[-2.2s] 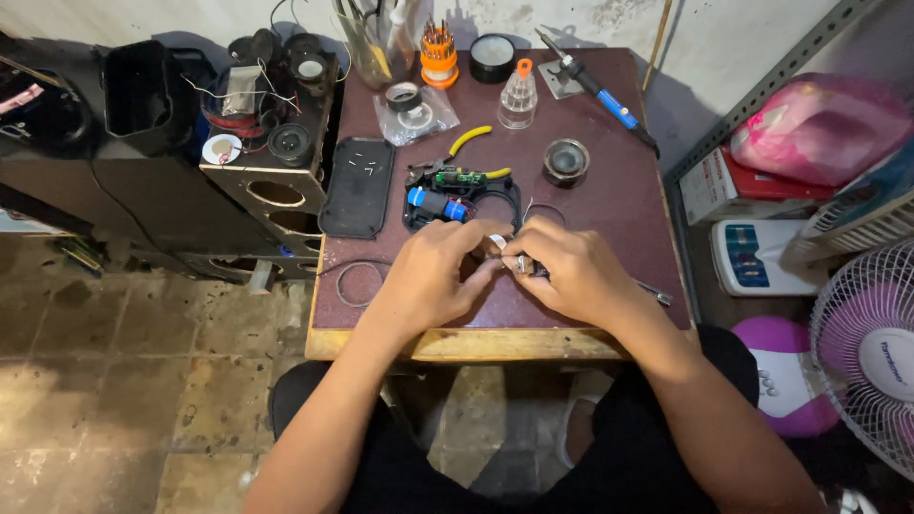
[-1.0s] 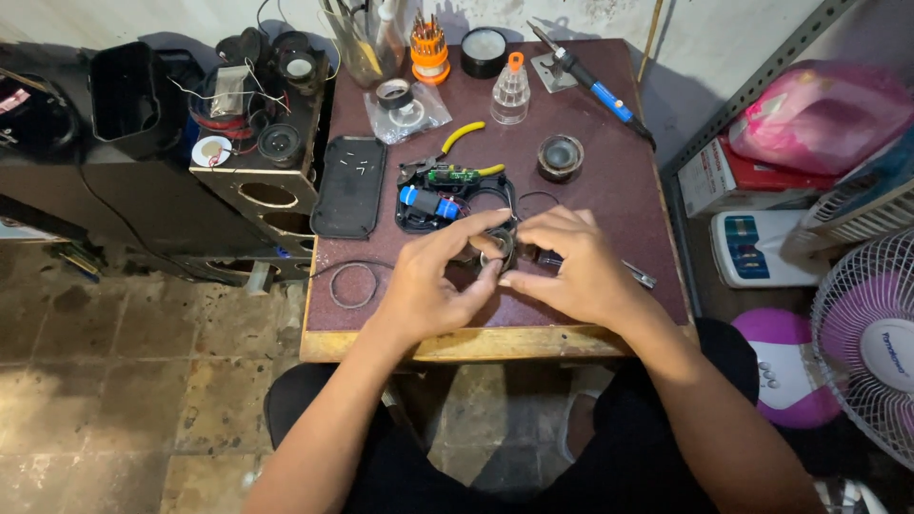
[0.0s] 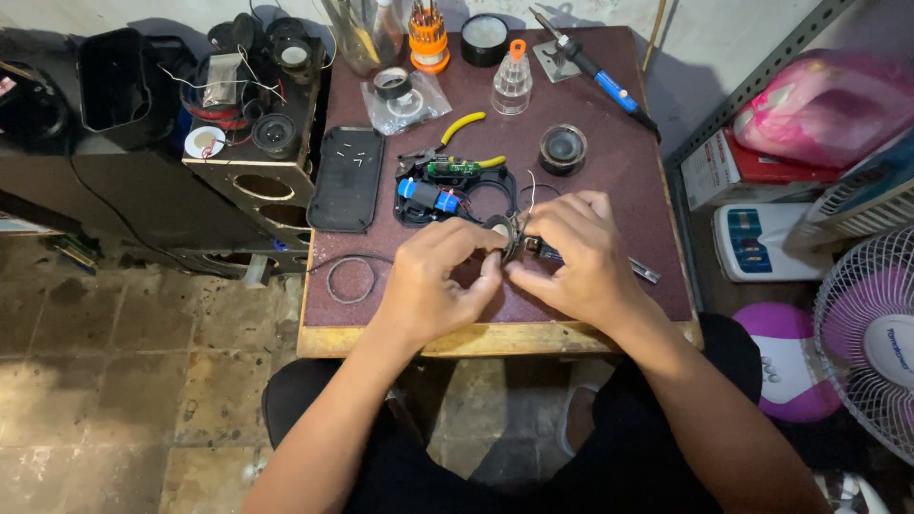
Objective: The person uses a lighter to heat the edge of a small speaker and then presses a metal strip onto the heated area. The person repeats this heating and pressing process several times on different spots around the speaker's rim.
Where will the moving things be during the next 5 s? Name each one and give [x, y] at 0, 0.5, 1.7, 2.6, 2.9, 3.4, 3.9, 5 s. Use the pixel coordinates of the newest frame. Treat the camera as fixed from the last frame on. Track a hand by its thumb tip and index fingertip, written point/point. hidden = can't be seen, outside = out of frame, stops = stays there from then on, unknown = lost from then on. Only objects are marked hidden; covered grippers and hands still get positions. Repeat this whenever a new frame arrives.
purple lighter: [546, 250] [547, 249] [547, 251] [542, 253] [540, 252] [552, 254] [589, 255] [561, 265]
left hand: [501, 253]/[509, 247] [495, 254]/[508, 252] [500, 251]/[512, 221] [498, 254]/[506, 205] [498, 255]/[502, 205] [507, 260]/[514, 211] stops
right hand: [504, 253]/[525, 241] [508, 254]/[530, 236] [508, 254]/[526, 238] [500, 253]/[518, 240] [503, 259]/[520, 236] [543, 264]/[540, 247] [568, 265]/[567, 226] [544, 276]/[539, 252]

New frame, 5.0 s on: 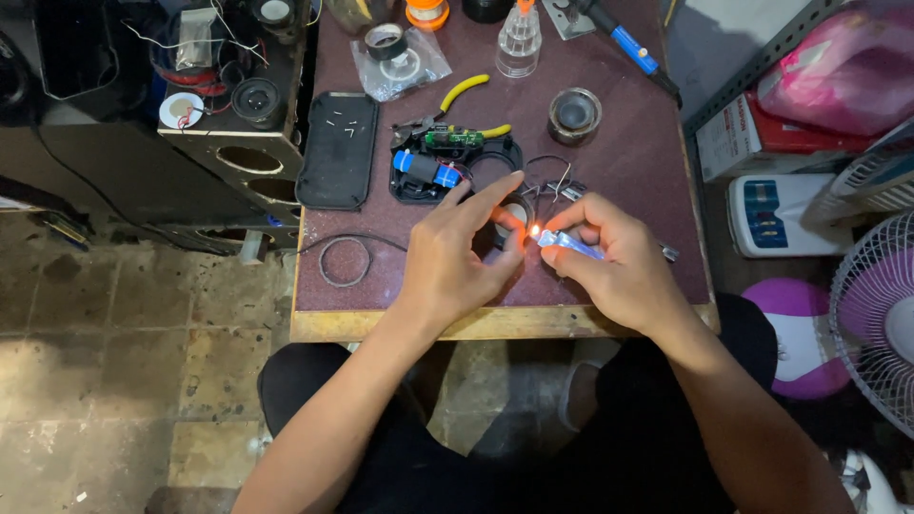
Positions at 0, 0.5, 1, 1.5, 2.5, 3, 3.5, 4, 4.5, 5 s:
purple lighter: [571, 246] [573, 246] [574, 241] [586, 242] [587, 242] [588, 239] [573, 234] [571, 236] [573, 235] [619, 229]
left hand: [512, 234]/[520, 179] [513, 234]/[520, 179] [513, 233]/[520, 178] [513, 233]/[522, 178] [514, 233]/[523, 174] [517, 235]/[524, 177] [522, 244]/[538, 194] [530, 240]/[549, 203] [524, 240]/[539, 188] [519, 236]/[531, 178]
right hand: [553, 257]/[548, 231] [553, 257]/[548, 231] [555, 252]/[551, 219] [569, 250]/[562, 213] [565, 250]/[549, 213] [566, 252]/[560, 215] [549, 241]/[552, 204] [548, 240]/[554, 201] [553, 241]/[554, 203] [584, 249]/[585, 206]

